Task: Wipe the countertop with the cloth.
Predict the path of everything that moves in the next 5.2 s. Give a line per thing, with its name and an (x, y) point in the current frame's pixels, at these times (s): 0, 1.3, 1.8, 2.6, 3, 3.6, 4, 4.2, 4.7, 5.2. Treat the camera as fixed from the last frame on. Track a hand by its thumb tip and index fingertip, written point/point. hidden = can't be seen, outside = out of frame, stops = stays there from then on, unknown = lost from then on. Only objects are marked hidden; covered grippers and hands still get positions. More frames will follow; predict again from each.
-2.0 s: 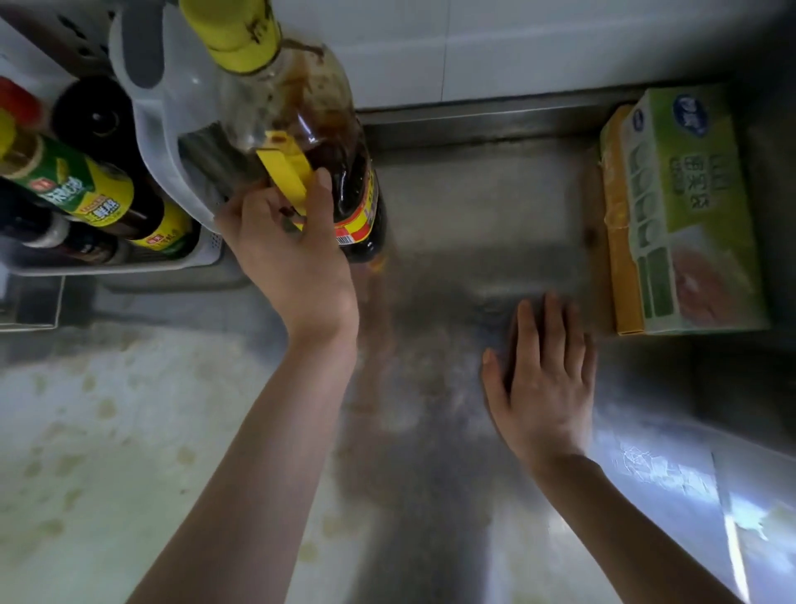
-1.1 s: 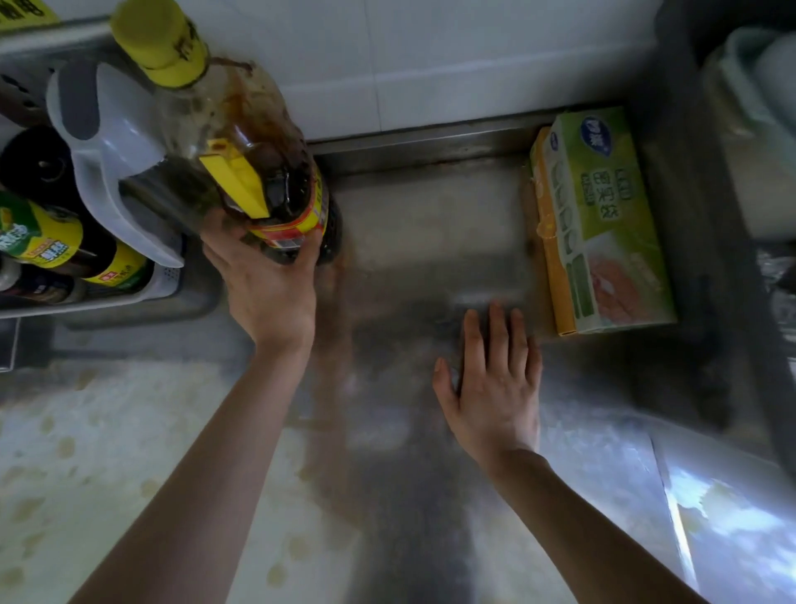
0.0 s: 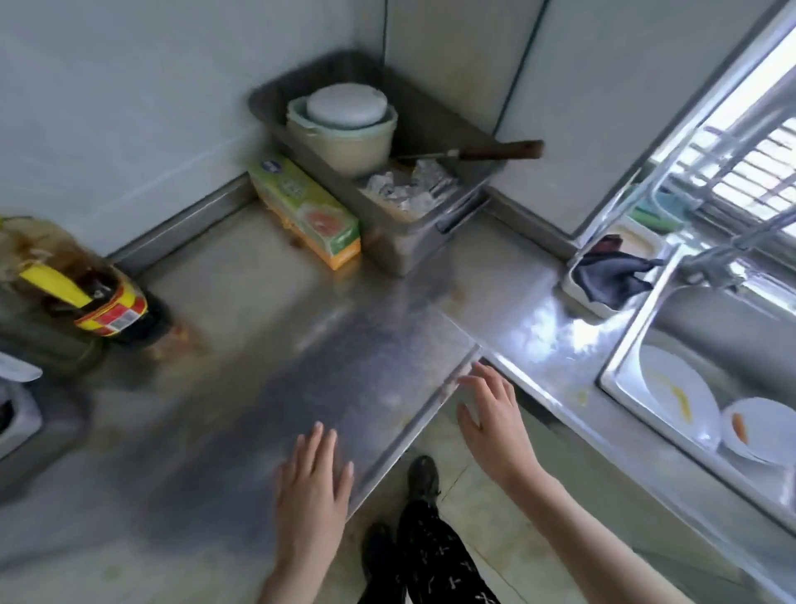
dark gray cloth with hanging loop: (612, 276) (696, 257) (746, 383) outside outside outside outside outside outside outside
left hand: (353, 456)/(337, 455) (607, 294)/(585, 285) (702, 349)/(694, 350) outside outside outside outside outside outside outside
right hand: (461, 407)/(458, 388) (689, 255)/(695, 255) (759, 354)/(754, 360) outside outside outside outside outside outside outside

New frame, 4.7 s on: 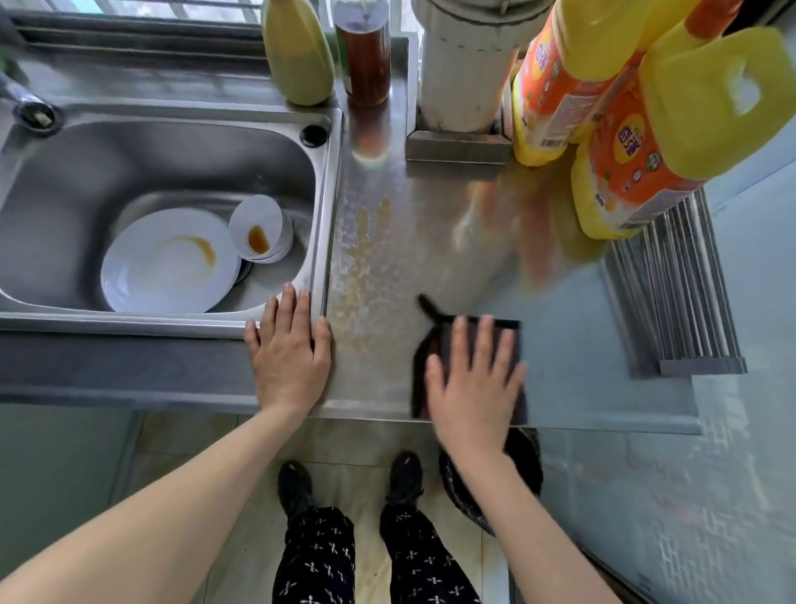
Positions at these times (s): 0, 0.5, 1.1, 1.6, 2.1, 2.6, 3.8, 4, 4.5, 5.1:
dark gray cloth with hanging loop: (470, 367) (407, 311) (382, 289) (381, 237) (410, 252) (446, 288) (427, 389) (383, 384) (291, 362) (205, 388)
left hand: (320, 318)/(302, 287) (311, 325)/(303, 294) (311, 323)/(302, 297) (311, 322)/(305, 301) (310, 322)/(304, 300) (311, 329)/(303, 299) (294, 344)/(285, 320) (255, 426)/(254, 400) (169, 436)/(148, 385) (141, 453)/(146, 396)
right hand: (435, 356)/(462, 322) (365, 308)/(379, 268) (344, 305)/(341, 267) (341, 244)/(343, 210) (374, 263)/(372, 231) (408, 296)/(408, 260) (390, 384)/(407, 350) (358, 392)/(351, 365) (254, 369)/(290, 327) (170, 392)/(195, 348)

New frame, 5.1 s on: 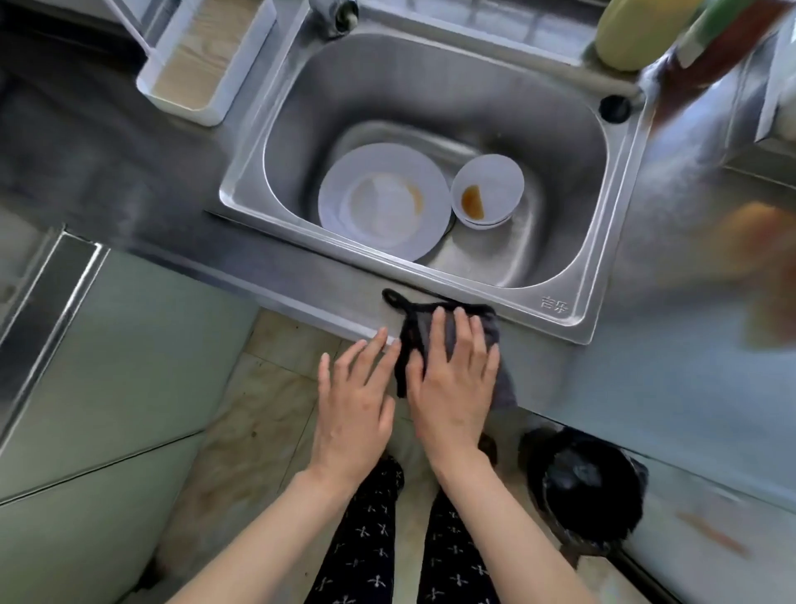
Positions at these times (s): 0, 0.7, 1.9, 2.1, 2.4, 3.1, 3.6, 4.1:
dark gray cloth with hanging loop: (453, 355) (368, 318) (199, 227) (157, 222) (110, 139) (19, 168) outside outside
left hand: (384, 398)/(395, 344) (290, 311)/(278, 266) (98, 276)/(84, 241) (41, 257)/(23, 241) (54, 266)/(26, 239) (64, 270)/(31, 241) outside outside
right hand: (420, 349)/(445, 311) (348, 333)/(340, 302) (173, 246)/(185, 207) (129, 244)/(137, 203) (79, 151)/(86, 113) (13, 203)/outside outside outside

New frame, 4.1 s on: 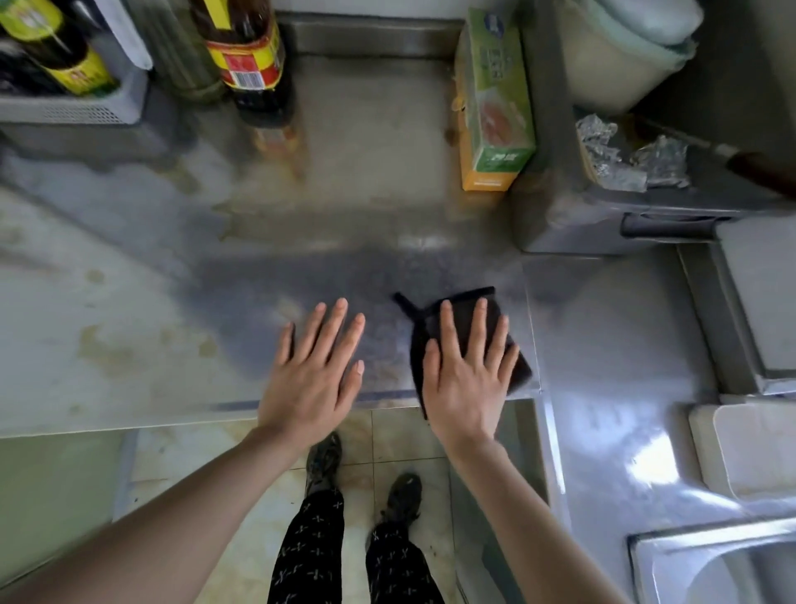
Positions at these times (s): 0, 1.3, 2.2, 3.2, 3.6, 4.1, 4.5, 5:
dark gray cloth with hanging loop: (465, 349) (360, 272) (344, 147) (401, 107) (368, 124) (269, 240) (230, 331) (246, 356)
left hand: (361, 358)/(353, 318) (410, 274)/(389, 242) (383, 165)/(379, 134) (442, 125)/(443, 91) (411, 154)/(411, 111) (315, 273)/(314, 222) (290, 339)/(264, 293) (300, 345)/(266, 311)
right hand: (431, 341)/(446, 305) (469, 295)/(480, 264) (424, 237)/(443, 213) (419, 233)/(441, 210) (419, 236)/(441, 208) (421, 234)/(440, 206) (344, 308)/(362, 272) (338, 311)/(358, 270)

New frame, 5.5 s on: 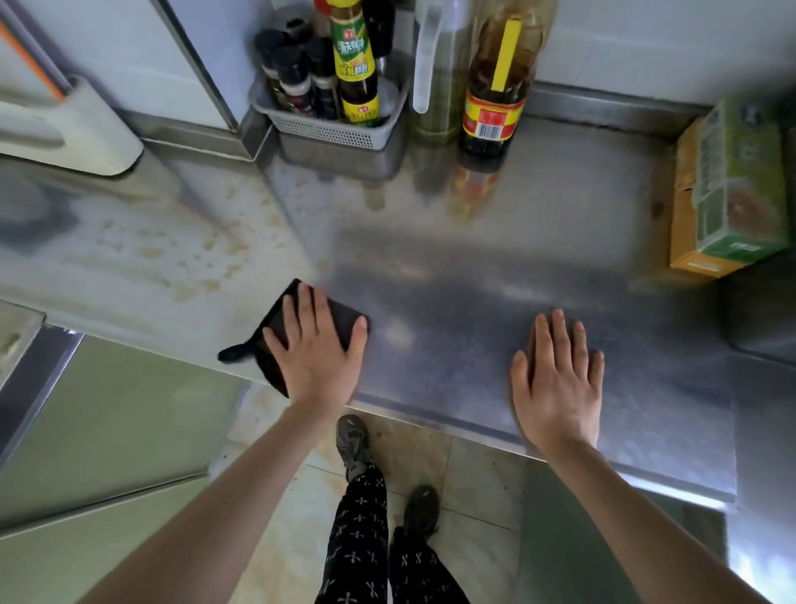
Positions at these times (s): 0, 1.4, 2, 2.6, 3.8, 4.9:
dark gray cloth with hanging loop: (305, 336) (286, 228) (317, 199) (298, 219) (232, 223) (217, 313)
left hand: (358, 317)/(315, 289) (336, 224)/(311, 199) (361, 209)/(346, 181) (339, 238)/(334, 204) (272, 230)/(262, 200) (256, 299)/(228, 282)
right hand: (521, 352)/(543, 318) (425, 249)/(437, 228) (427, 251)/(438, 228) (426, 249)/(439, 225) (317, 238)/(327, 216) (316, 238)/(325, 210)

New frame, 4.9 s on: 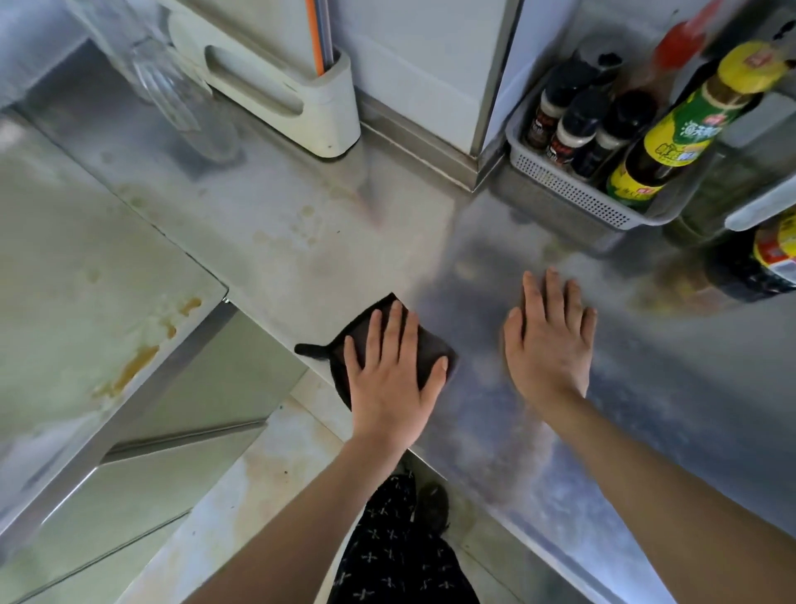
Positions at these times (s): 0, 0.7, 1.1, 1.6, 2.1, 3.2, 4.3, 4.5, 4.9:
dark gray cloth with hanging loop: (388, 352) (294, 285) (333, 222) (369, 191) (220, 232) (318, 254) (179, 265) (166, 269) (127, 293)
left hand: (436, 358)/(406, 319) (341, 274)/(305, 241) (377, 230)/(360, 187) (407, 201)/(393, 166) (262, 231)/(240, 203) (291, 286)/(301, 254) (142, 484)/(55, 434) (116, 469)/(51, 436) (109, 515)/(57, 439)
right hand: (518, 311)/(533, 277) (519, 311)/(533, 283) (429, 263)/(458, 238) (430, 262)/(458, 241) (416, 256)/(443, 231) (349, 246)/(364, 224) (140, 297)/(133, 257) (120, 292)/(128, 245) (89, 330)/(90, 284)

